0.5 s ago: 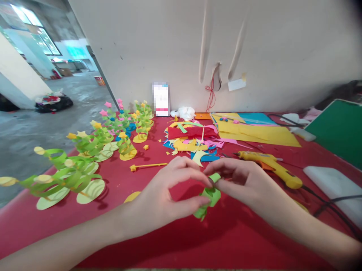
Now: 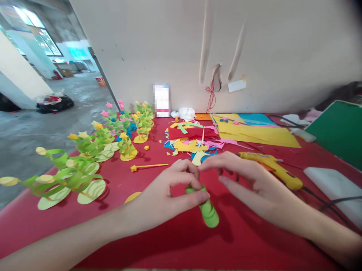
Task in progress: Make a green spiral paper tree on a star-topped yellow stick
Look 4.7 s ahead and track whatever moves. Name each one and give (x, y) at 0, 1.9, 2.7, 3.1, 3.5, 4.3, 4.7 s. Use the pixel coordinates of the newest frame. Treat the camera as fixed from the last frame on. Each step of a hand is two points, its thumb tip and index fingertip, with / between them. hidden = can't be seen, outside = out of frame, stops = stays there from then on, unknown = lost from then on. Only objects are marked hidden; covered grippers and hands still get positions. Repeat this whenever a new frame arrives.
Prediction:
green spiral paper strip: (207, 209) (302, 116) (210, 195) (204, 214) (200, 201) (195, 204) (193, 207)
left hand: (207, 192)/(199, 204) (201, 180)/(196, 196) (205, 191)/(212, 181) (203, 181)/(200, 194) (208, 193)/(205, 186) (204, 193)/(200, 199) (204, 193)/(205, 196)
right hand: (222, 176)/(205, 165) (326, 98)/(324, 106) (220, 178)/(211, 183) (219, 183)/(212, 191) (210, 192)/(206, 192) (222, 178)/(219, 174) (205, 199)/(201, 182)

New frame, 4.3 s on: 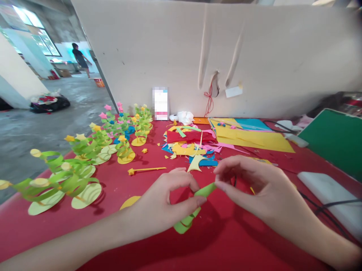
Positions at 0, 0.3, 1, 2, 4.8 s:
green spiral paper strip: (193, 209) (191, 212) (199, 219) (202, 225) hidden
left hand: (202, 197)/(198, 203) (203, 197)/(203, 200) (204, 205)/(213, 198) (206, 208)/(208, 207) (171, 154)/(178, 152)
right hand: (220, 182)/(217, 179) (203, 203)/(200, 186) (210, 190)/(208, 191) (211, 190)/(217, 189) unknown

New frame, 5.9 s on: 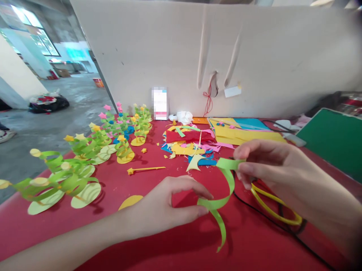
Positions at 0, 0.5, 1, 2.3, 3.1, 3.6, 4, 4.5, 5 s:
green spiral paper strip: (219, 200) (220, 196) (221, 208) (207, 227) (206, 197) (202, 205) (198, 212) stops
star-topped yellow stick: (145, 169) (145, 169) (145, 169) (145, 169) (145, 169) (144, 171) (170, 181) (212, 182) (210, 187)
left hand: (207, 208)/(212, 202) (204, 206)/(211, 211) (199, 200)/(211, 216) (203, 196)/(198, 202) (143, 182)/(152, 184) (136, 175)/(141, 168) (157, 182)/(159, 183) (191, 185)/(193, 162) (179, 180)/(194, 186)
right hand: (235, 169)/(240, 162) (245, 159)/(246, 156) (249, 173)/(254, 173) (213, 183)/(215, 176) (207, 186)/(208, 183) (201, 192)/(202, 191) (203, 189)/(198, 182) (217, 192)/(214, 198) (222, 196)/(219, 201)

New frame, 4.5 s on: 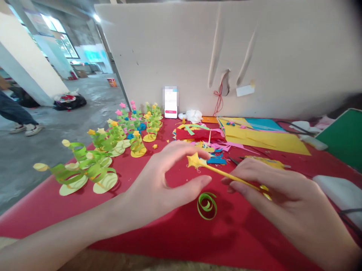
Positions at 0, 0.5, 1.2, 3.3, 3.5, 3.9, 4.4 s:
star-topped yellow stick: (226, 175) (226, 179) (224, 175) (200, 183) (199, 181) (195, 175) (195, 175)
yellow hot glue gun: (273, 164) (273, 164) (273, 164) hidden (253, 167) (256, 165) (254, 166)
left hand: (206, 176)/(208, 155) (195, 170)/(208, 178) (206, 179)/(215, 170) (203, 177)/(208, 183) (203, 178)/(209, 182) (197, 172)/(205, 178) (200, 175)/(202, 180)
right hand: (231, 184)/(228, 190) (235, 189)/(233, 192) (230, 184)/(224, 182) unknown

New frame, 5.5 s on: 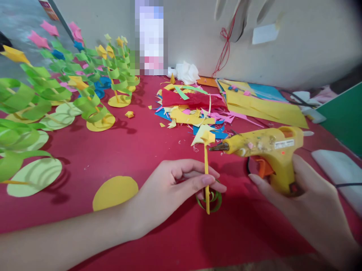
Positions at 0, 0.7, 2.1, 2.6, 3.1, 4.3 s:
star-topped yellow stick: (207, 173) (207, 174) (206, 173) (206, 172) (206, 173) (246, 152)
yellow hot glue gun: (270, 147) (272, 145) (279, 150) (304, 136) hidden outside
left hand: (215, 175)/(221, 182) (215, 176)/(222, 182) (214, 173)/(222, 181) (215, 173)/(223, 182) (214, 172)/(220, 174) (218, 210)/(207, 199)
right hand: (250, 175)/(263, 165) (254, 174)/(264, 166) (255, 177)/(278, 179) (270, 158)/(305, 166) unknown

